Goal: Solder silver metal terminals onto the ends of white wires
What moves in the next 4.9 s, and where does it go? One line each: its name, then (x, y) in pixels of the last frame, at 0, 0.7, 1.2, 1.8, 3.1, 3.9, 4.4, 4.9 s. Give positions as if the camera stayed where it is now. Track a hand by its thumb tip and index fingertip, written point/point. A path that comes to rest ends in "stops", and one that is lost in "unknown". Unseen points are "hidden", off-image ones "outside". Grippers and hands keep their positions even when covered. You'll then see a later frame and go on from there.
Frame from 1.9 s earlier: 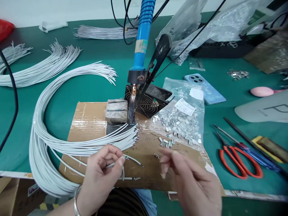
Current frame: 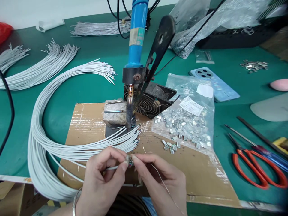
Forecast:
white wire: (112, 168) (114, 166) (114, 163) (111, 148) (111, 139) stops
silver metal terminal: (131, 161) (132, 161) (132, 158) (127, 142) (127, 130) stops
thin solder wire: (161, 178) (158, 175) (150, 170) (152, 162) (156, 153) stops
left hand: (126, 160)/(125, 167) (126, 158)/(126, 165) (126, 155)/(127, 162) (124, 140)/(123, 146) (124, 131)/(123, 136) stops
right hand: (133, 157)/(132, 163) (135, 157)/(131, 158) (148, 155)/(137, 146) (144, 149)/(146, 162) (140, 137)/(144, 147) (140, 138)/(144, 148) (138, 137)/(142, 146) (139, 137)/(142, 145)

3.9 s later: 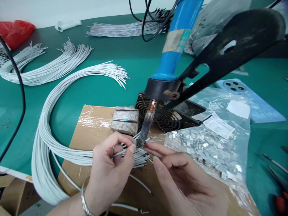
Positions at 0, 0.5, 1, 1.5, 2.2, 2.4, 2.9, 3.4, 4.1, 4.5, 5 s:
right hand: (154, 159)/(159, 175) (152, 157)/(156, 171) (152, 157)/(156, 170) (152, 159)/(157, 173) (152, 156)/(156, 171) (152, 157)/(156, 171) (150, 156)/(155, 169) (151, 156)/(156, 171) (149, 158)/(155, 171) stops

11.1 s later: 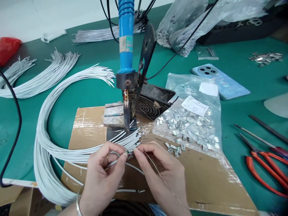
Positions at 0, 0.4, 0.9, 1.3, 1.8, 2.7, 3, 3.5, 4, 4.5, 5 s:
white wire: (112, 163) (111, 172) (117, 201) (127, 194) stops
white wire: (135, 167) (135, 167) (135, 167) (136, 180) (122, 180) (118, 174) (118, 178) (117, 176) (116, 178) (112, 174) (112, 175)
silver metal terminal: (130, 154) (129, 160) (136, 206) (142, 197) stops
silver metal terminal: hidden hidden (170, 152) (170, 152) (170, 152) (132, 170) (140, 172) (149, 172) (161, 171) (123, 177) (122, 180)
thin solder wire: (159, 173) (159, 181) (203, 182) outside (220, 205) (163, 204) (168, 200) (162, 205) (173, 197) (157, 195) (158, 194)
small gray cloth scrap: hidden hidden (134, 197) (131, 192) (128, 187) (126, 181) (126, 185) (119, 193) (114, 194) (111, 190) (111, 192)
left hand: (124, 152)/(123, 158) (122, 159)/(121, 166) (130, 193)/(130, 205) (128, 180)/(136, 178) (130, 173)/(127, 178) (130, 167)/(124, 176) (129, 168)/(124, 177) (128, 170)/(120, 179) (126, 172)/(117, 181) (122, 168)/(115, 177) (122, 170)/(115, 178)
right hand: (135, 149)/(134, 157) (135, 155)/(134, 163) (214, 164)/(171, 156) (206, 161)/(193, 161) (178, 158)/(176, 157) (134, 171)/(126, 166) (145, 167)/(136, 167) (136, 176)/(126, 168) (163, 173)/(151, 169) (125, 172)/(117, 169) (124, 175)/(117, 173)

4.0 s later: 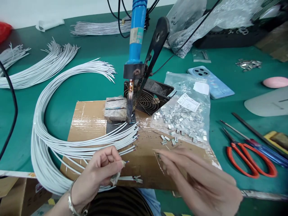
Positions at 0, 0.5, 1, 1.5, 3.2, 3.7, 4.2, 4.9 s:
red-handled scissors: (246, 155) (246, 155) (246, 155) (246, 155) (246, 155) hidden hidden (150, 181)
white wire: (117, 164) (115, 160) (114, 161) (116, 167) (119, 178) (119, 154) (118, 163) (114, 170)
silver metal terminal: (159, 155) (125, 162) (124, 163) (128, 168) hidden (153, 147) stops
thin solder wire: (169, 177) (155, 176) (155, 175) (161, 180) (167, 182) hidden hidden (162, 190)
small gray cloth scrap: (115, 178) (113, 174) (113, 175) (113, 179) hidden (118, 170) (117, 179) hidden
left hand: (127, 158)/(117, 167) (123, 155)/(116, 163) (124, 156)/(116, 164) (128, 163)/(118, 170) (133, 183)/(125, 186) (129, 151)/(129, 161) (130, 157)/(130, 168) (129, 161)/(129, 175)
right hand: (160, 158)/(150, 154) (126, 159)/(118, 156) (125, 161)/(118, 159) (128, 165)/(120, 166) (136, 178)/(134, 188) unknown

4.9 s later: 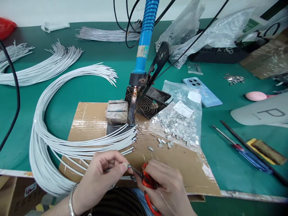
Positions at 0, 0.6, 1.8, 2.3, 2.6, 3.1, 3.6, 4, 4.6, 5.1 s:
red-handled scissors: (148, 182) (149, 182) (141, 180) (180, 168) (203, 161) (242, 150) stops
white wire: (117, 167) (118, 168) (114, 170) (110, 154) (114, 150) (115, 151) (117, 150) (118, 153) (119, 155) (120, 157)
silver metal terminal: (151, 148) (151, 148) (151, 148) (151, 148) (151, 148) (152, 147) (151, 149) (134, 151) (136, 157) (137, 155)
thin solder wire: (158, 190) (158, 189) (147, 187) (161, 182) (168, 179) (181, 175) (178, 170) (157, 165) (159, 166) (160, 167)
left hand: (131, 160)/(129, 174) (131, 162)/(129, 175) (131, 162)/(131, 172) (122, 146)/(123, 155) (125, 142)/(124, 148) (126, 142)/(124, 149) (131, 145)/(126, 151) (129, 147)/(126, 152) (130, 150)/(128, 155) (128, 152)/(127, 157)
right hand: (138, 172)/(152, 187) (140, 173)/(151, 190) (133, 167)/(138, 185) unknown

